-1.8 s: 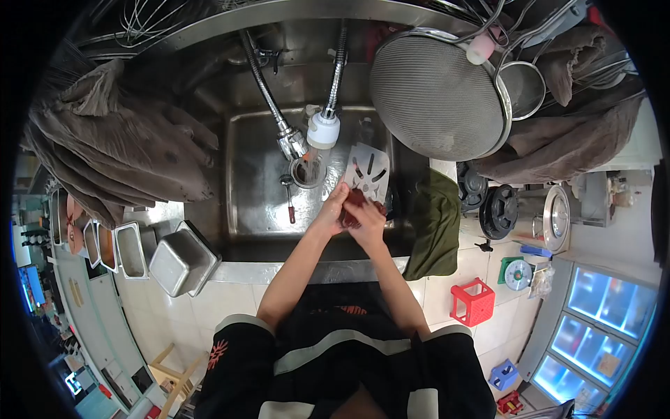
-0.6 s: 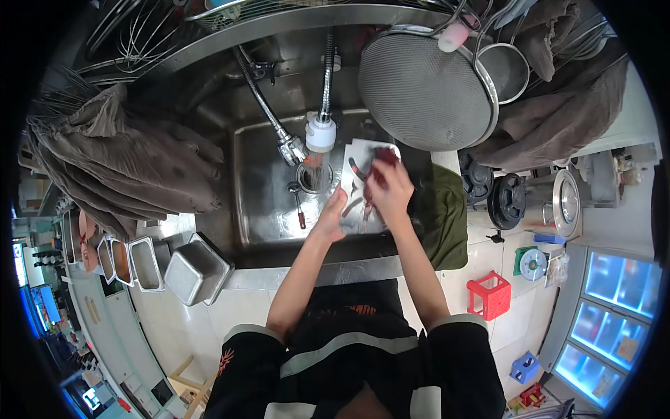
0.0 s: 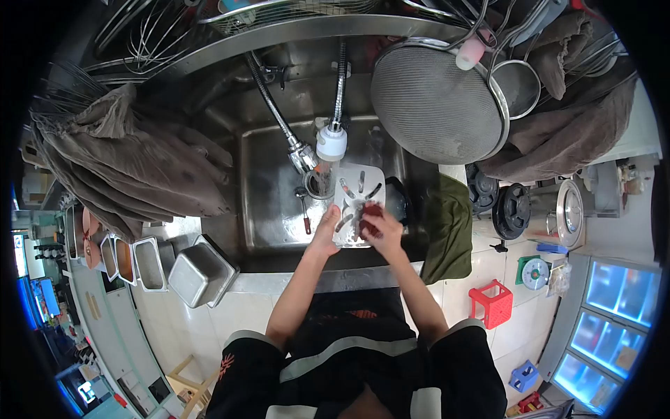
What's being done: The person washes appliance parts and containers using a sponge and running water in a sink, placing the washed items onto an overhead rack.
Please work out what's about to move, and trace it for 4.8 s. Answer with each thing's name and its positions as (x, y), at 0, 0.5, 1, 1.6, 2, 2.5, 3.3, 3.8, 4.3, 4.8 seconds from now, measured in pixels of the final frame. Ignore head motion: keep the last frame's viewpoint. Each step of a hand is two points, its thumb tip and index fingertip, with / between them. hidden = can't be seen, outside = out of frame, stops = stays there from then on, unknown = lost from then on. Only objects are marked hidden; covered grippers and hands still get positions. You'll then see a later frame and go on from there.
slotted metal plate: (359, 203) (370, 191) (370, 183) (377, 177) (378, 182) (388, 185) (369, 186) (358, 214) (376, 222) (390, 206)
dark red scouring sponge: (370, 218) (368, 221) (398, 203) (392, 212) (402, 214) (398, 215) (386, 233) (377, 229) (398, 194) (379, 203)
left hand: (336, 205)/(347, 197) (347, 194)/(356, 186) (351, 185)/(356, 175) (361, 181)/(358, 166) (363, 187)/(360, 170) (374, 190)/(374, 175) (353, 187)/(358, 180) (340, 186)/(359, 198) (350, 208)/(373, 206) (358, 202)/(378, 201)
right hand: (367, 227)/(366, 216) (363, 233)/(363, 223) (397, 208)/(396, 201) (381, 219)/(385, 205) (394, 217)/(398, 206) (395, 217)/(398, 208) (380, 236)/(379, 225) (370, 234)/(377, 223) (387, 202)/(397, 185) (375, 205)/(380, 195)

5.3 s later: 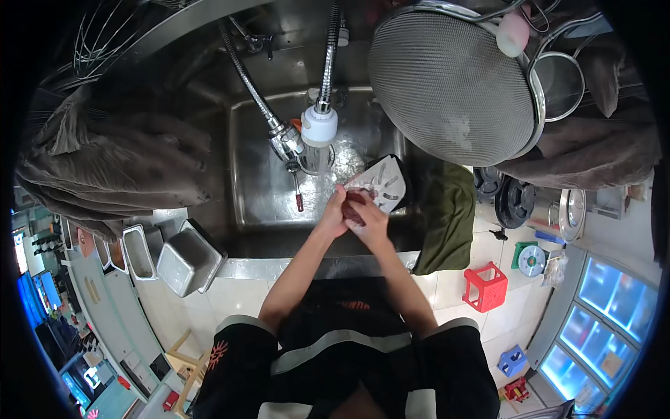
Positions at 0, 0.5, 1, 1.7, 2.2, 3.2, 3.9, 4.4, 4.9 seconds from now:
slotted metal plate: (377, 186) (370, 203) (367, 190) (377, 197) (350, 215) (294, 176) (332, 160) (312, 172) (281, 169)
dark red scouring sponge: (355, 205) (393, 166) (404, 181) (363, 188) (376, 173) (403, 230) (407, 235) (404, 230) (396, 226)
left hand: (336, 183)/(360, 181) (344, 193)/(368, 191) (328, 179)/(355, 180) (336, 191)/(361, 184) (323, 200)/(349, 187) (271, 164)/(279, 160) (299, 156)/(315, 150) (304, 177)/(306, 164) (261, 183)/(268, 185)
right hand: (350, 214)/(354, 200) (384, 171)/(388, 160) (402, 184)/(409, 173) (360, 193)/(366, 180) (373, 177)/(378, 166) (409, 224)/(411, 217) (417, 229)/(417, 222) (414, 223)/(414, 216) (405, 217)/(404, 213)

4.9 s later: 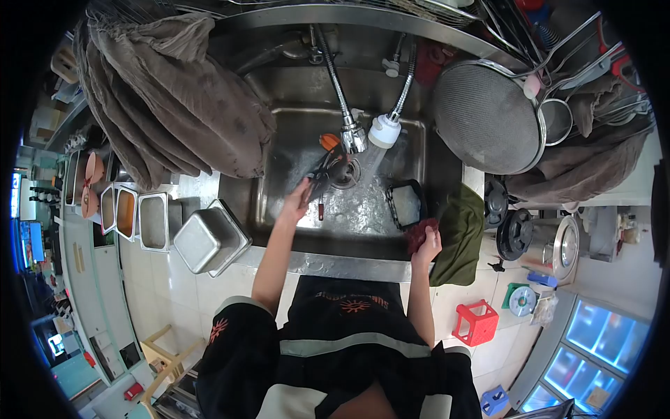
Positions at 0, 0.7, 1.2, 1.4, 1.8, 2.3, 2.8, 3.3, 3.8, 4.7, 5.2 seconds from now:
slotted metal plate: (326, 170) (366, 173) (359, 199) (355, 178) (342, 162) (366, 180) (373, 169) (317, 172) (325, 58) hidden hidden
left hand: (306, 178)/(310, 183) (374, 185)/(398, 202) (363, 219)/(379, 242) (360, 196)/(378, 217) (358, 166)/(371, 175) (360, 177)/(362, 177) (375, 158)/(369, 151) (292, 170)/(298, 165) (148, 89)/(141, 31) (348, 110)/(355, 108) (340, 206)/(347, 208)
right hand: (429, 227)/(428, 224) (436, 239)/(436, 235) (436, 233)/(435, 228) (437, 234)/(436, 230) (439, 237)/(439, 232) (436, 233)/(435, 227) (431, 230)/(431, 226) (429, 226)/(429, 222) (431, 225)/(430, 222) (403, 227)/(404, 225) (408, 221)/(408, 222)

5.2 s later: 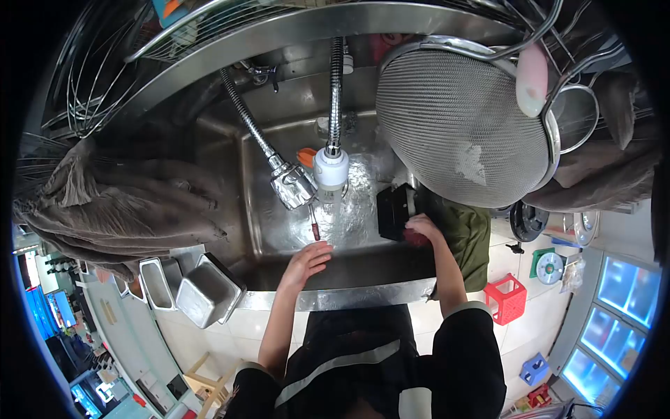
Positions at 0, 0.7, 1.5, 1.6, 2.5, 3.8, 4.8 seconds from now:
dark red scouring sponge: (415, 237) (414, 260) (412, 255) (414, 264) (412, 253) (275, 238) (271, 238)
black plastic drip tray: (396, 213) (395, 229) (401, 231) (389, 230) (327, 198) (267, 255) (250, 254)
left hand: (314, 248)/(325, 244) (394, 230)/(379, 215) (363, 235)/(341, 229) (376, 230)/(363, 221) (297, 207)/(288, 189) (237, 262)/(236, 249) (225, 256)/(224, 250)
right hand: (406, 228)/(406, 228) (408, 246)/(405, 243) (407, 239)/(402, 235) (406, 246)/(397, 243) (412, 233)/(411, 232) (270, 251)/(281, 222) (275, 245)/(270, 236)

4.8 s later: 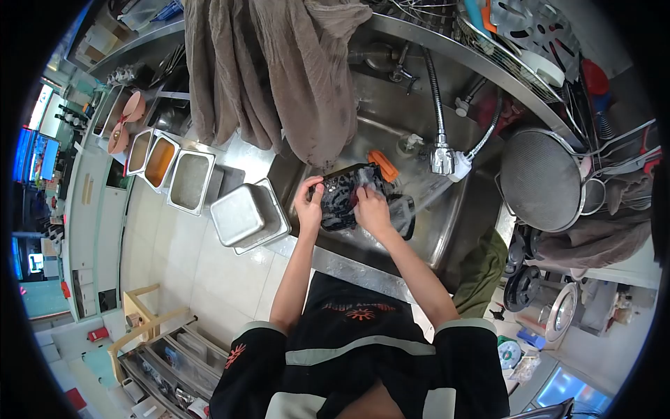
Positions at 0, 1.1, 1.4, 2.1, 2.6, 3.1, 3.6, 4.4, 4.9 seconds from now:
dark red scouring sponge: (361, 195) (372, 195) (398, 213) (446, 251) (452, 269) (449, 265) (430, 270) (351, 237) (333, 232)
black plastic drip tray: (344, 196) (361, 183) (365, 190) (410, 211) (393, 195) (405, 191) (413, 195) (328, 189) (312, 186)
left hand: (323, 184)/(323, 180) (357, 209)/(354, 200) (362, 230)/(352, 202) (418, 203)/(417, 188) (372, 192)/(371, 188) (384, 190)/(388, 185) (402, 213)/(418, 223) (325, 215)/(343, 224) (320, 217)/(337, 220)
right hand: (361, 203)/(362, 193) (394, 174)/(382, 169) (354, 189)/(361, 178) (454, 240)/(454, 241) (464, 261)/(459, 262) (462, 258)/(458, 258) (444, 262)/(440, 262) (352, 235)/(357, 234) (333, 229)/(335, 223)

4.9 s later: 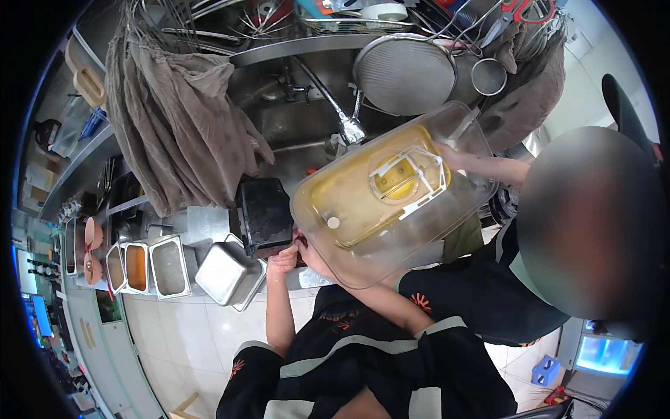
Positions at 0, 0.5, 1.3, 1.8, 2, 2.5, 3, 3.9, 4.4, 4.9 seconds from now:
dark red scouring sponge: (300, 241) (300, 242) (299, 243) (319, 221) (326, 213) (407, 229) (409, 230) (424, 224) stops
black plastic drip tray: (265, 215) (254, 208) (263, 214) (280, 229) (292, 229) (370, 214) (371, 207) (349, 176) (364, 186) (355, 179)
flexible faucet with white head: (369, 130) (369, 130) (369, 130) (369, 130) (369, 130) (369, 130) (367, 144) (360, 149) stops
left hand: (285, 237)/(300, 231) (275, 235)/(288, 228) (275, 242)/(286, 237) (277, 249)/(281, 241) (285, 255)/(286, 239) (334, 179)/(335, 174) (348, 145)/(356, 150) (324, 179)/(326, 175) (369, 208)/(369, 207) (337, 192)/(328, 187)
right hand: (298, 238)/(298, 233) (282, 226)/(280, 223) (301, 224)/(294, 228) (268, 202)/(268, 204) (318, 204)/(318, 202) (395, 217)/(401, 216) (399, 213)/(406, 217) (424, 207)/(421, 215) (428, 216)/(424, 220) (424, 214)/(420, 217)

